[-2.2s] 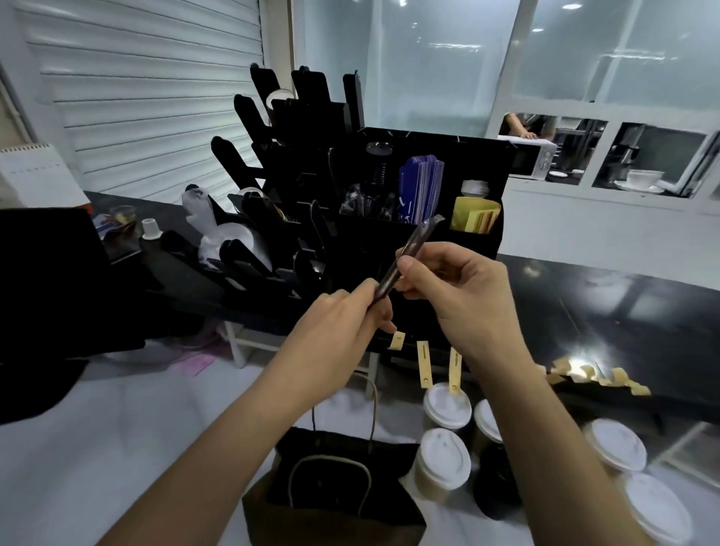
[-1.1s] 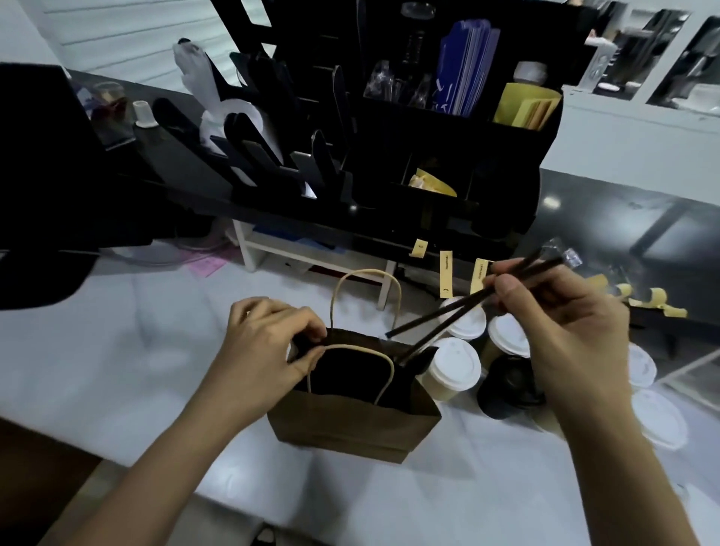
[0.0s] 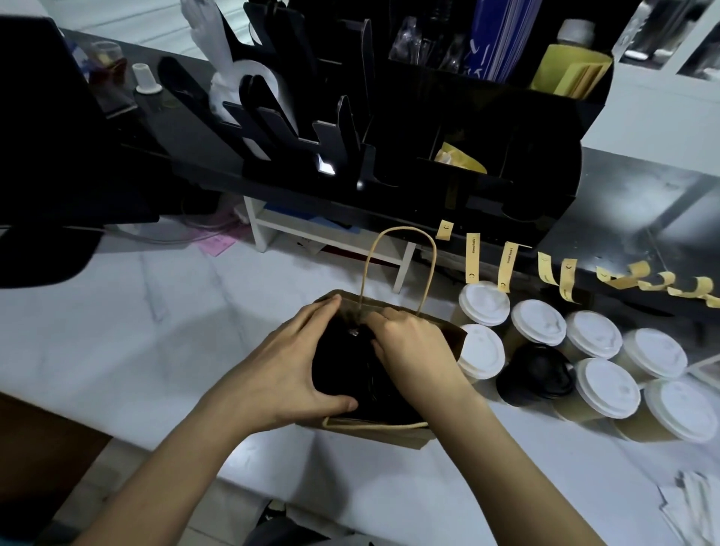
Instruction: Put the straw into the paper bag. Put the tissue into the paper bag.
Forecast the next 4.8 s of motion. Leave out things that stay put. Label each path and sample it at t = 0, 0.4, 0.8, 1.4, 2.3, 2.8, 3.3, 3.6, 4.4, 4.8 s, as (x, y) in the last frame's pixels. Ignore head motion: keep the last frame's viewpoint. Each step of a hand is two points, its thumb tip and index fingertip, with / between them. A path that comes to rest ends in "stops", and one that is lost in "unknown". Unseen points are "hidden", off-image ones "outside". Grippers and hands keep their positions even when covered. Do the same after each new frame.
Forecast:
brown paper bag: (371, 374) (371, 373) (370, 374) (375, 372) (397, 397) (341, 374) stops
left hand: (356, 406)/(342, 290) (356, 407)/(342, 289) (355, 408)/(339, 290) (352, 394)/(343, 301) (352, 399)/(369, 327) (373, 355)/(395, 321) (570, 409)/(572, 367) outside outside (703, 545)/(710, 506)
right hand: (375, 334)/(365, 314) (363, 335)/(359, 325) (370, 347)/(361, 339) (446, 366)/(442, 351) (477, 416)/(472, 389) (511, 426)/(511, 393) (654, 484)/(658, 450) outside outside outside

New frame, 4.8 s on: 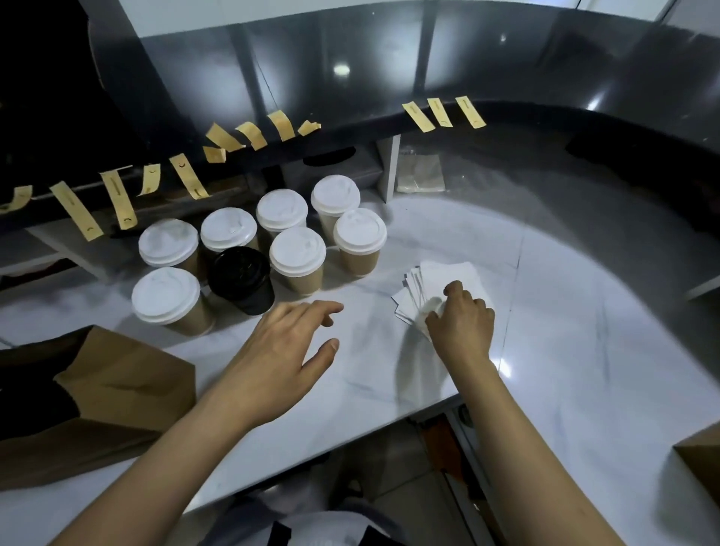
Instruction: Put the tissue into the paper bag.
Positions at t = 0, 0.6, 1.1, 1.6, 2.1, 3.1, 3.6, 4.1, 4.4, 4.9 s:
white tissue: (452, 288) (443, 290) (455, 286) (455, 284) (449, 286) (327, 299) (291, 298) (177, 324) (125, 317) (121, 316)
left hand: (334, 340)/(341, 305) (328, 336)/(336, 306) (322, 332)/(331, 306) (325, 330)/(334, 305) (324, 329)/(332, 304) (329, 313)/(343, 307) (259, 303)/(281, 306) (129, 313)/(157, 300) (11, 328)/(46, 288) outside
right hand: (441, 314)/(449, 301) (477, 305)/(460, 290) (440, 312)/(441, 317) (451, 317)/(450, 323) (444, 304)/(447, 308) (330, 326)/(331, 316) (289, 335)/(308, 290) (194, 367)/(161, 302) (164, 320)/(131, 285) (127, 300)/(118, 308)

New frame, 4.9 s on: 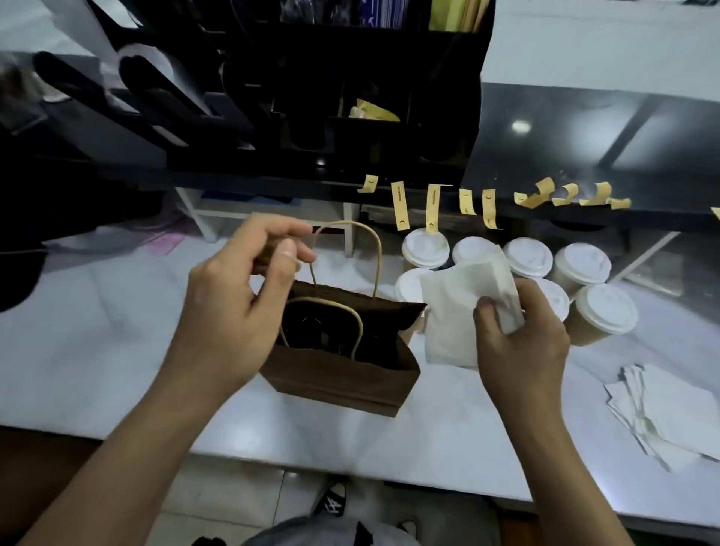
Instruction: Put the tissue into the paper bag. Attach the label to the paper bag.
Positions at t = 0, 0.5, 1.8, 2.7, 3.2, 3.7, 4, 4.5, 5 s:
white tissue: (468, 310) (452, 305) (333, 332) (335, 329) hidden hidden hidden hidden hidden
left hand: (287, 240)/(307, 231) (304, 318)/(310, 297) (308, 329)/(306, 267) (275, 347)/(290, 319) (285, 327)/(273, 299) (286, 321)/(290, 317) (280, 318)/(287, 310) stops
right hand: (490, 302)/(492, 308) (467, 291)/(473, 288) (359, 321)/(360, 304) (369, 364)/(387, 340) (403, 343)/(398, 332) (407, 331)/(398, 324) (379, 314)/(387, 321) (363, 184)/(347, 217) (355, 186)/(350, 189)

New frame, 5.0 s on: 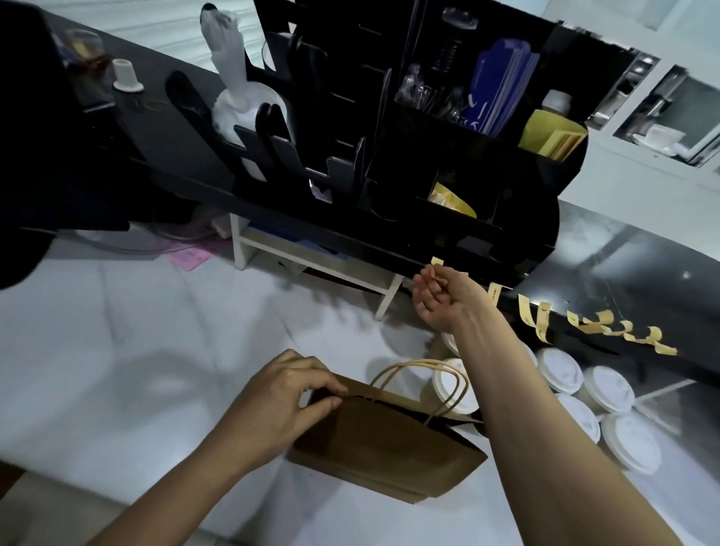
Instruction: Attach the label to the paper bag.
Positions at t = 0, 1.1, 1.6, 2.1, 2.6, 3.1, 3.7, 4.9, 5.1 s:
brown paper bag: (382, 439) (393, 446) (387, 450) (386, 450) (387, 450) (386, 449) (388, 447) (366, 440) (366, 438)
tan sticker label: (436, 266) (518, 412) (368, 439) (351, 418) (354, 417) (352, 422) (352, 430) (325, 401) (324, 398)
left hand: (340, 399)/(348, 391) (347, 406)/(354, 399) (344, 410)/(347, 404) (341, 413)/(338, 408) (340, 417)/(340, 410) (332, 416)/(363, 400) (338, 413)/(359, 399) (326, 389)/(332, 384) (325, 385)/(329, 379)
right hand: (426, 267)/(424, 271) (516, 421)/(495, 404) (368, 436)/(368, 434) (352, 415)/(372, 418) (356, 412)/(379, 429) (355, 411)/(378, 431) (352, 412)/(372, 437) (432, 422)/(464, 422) (445, 425)/(469, 389)

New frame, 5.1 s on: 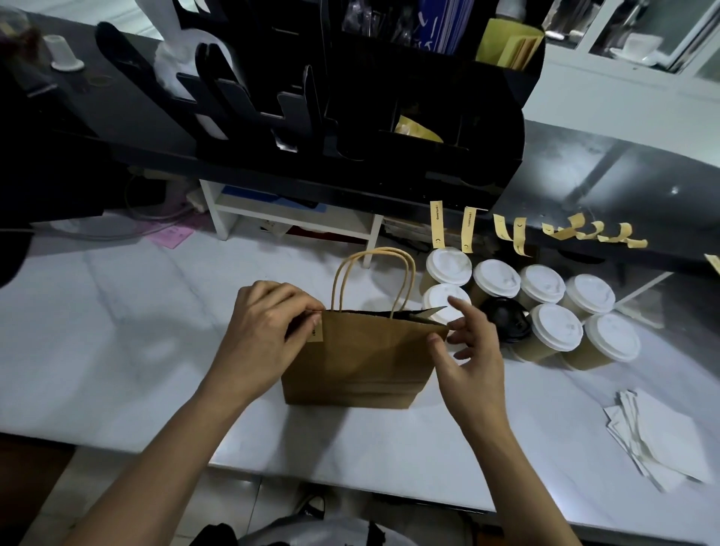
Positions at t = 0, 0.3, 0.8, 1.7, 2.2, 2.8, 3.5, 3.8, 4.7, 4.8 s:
brown paper bag: (360, 359) (364, 359) (360, 357) (358, 358) (356, 358) (354, 351) (337, 342) (338, 340) (334, 346) (334, 348)
tan sticker label: (315, 329) (311, 328) (315, 333) (310, 332) (296, 319) stops
tan sticker label: (438, 224) (438, 224) (438, 224) (438, 224) (438, 224) (438, 224) (438, 224) (437, 224) (426, 263) (425, 281)
left hand: (314, 318)/(318, 313) (325, 317)/(319, 307) (318, 327)/(316, 311) (311, 344)/(316, 322) (331, 314)/(325, 296) (403, 324)/(400, 259) (388, 313)/(378, 272) (388, 315)/(380, 280) (384, 319)/(384, 307) (385, 318)/(384, 307)
right hand: (432, 338)/(450, 302) (432, 335)/(441, 319) (431, 331)/(441, 319) (428, 331)/(436, 320) (428, 332)/(433, 325) (430, 323)/(431, 314) (434, 241)/(422, 254) (434, 222)/(422, 230) (427, 277)/(423, 275) (425, 291)/(423, 290)

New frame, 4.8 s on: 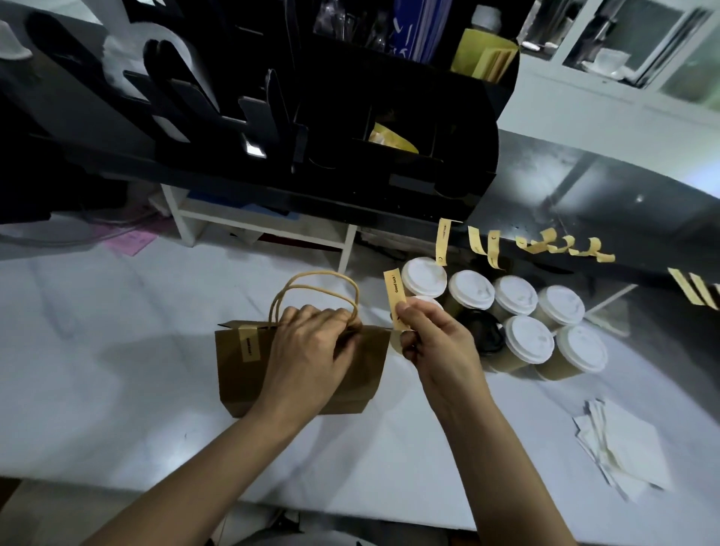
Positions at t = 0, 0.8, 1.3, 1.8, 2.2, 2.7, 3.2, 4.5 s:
brown paper bag: (300, 369) (299, 373) (298, 375) (297, 375) (298, 376) (297, 374) (316, 376) (301, 371)
tan sticker label: (396, 299) (371, 336) (371, 351) (370, 345) stops
left hand: (355, 337)/(355, 324) (358, 339)/(354, 315) (359, 333)/(370, 322) (360, 331)/(366, 321) (376, 336)/(366, 330) (374, 333)/(370, 330) (284, 333)/(299, 321) (240, 383)/(231, 332)
right hand: (396, 310)/(394, 308) (370, 343)/(398, 344) (369, 341)/(397, 343) (366, 352)/(381, 350) (368, 353)/(367, 349) (368, 350)/(367, 350) (369, 354)/(378, 349) (349, 389)/(366, 353)

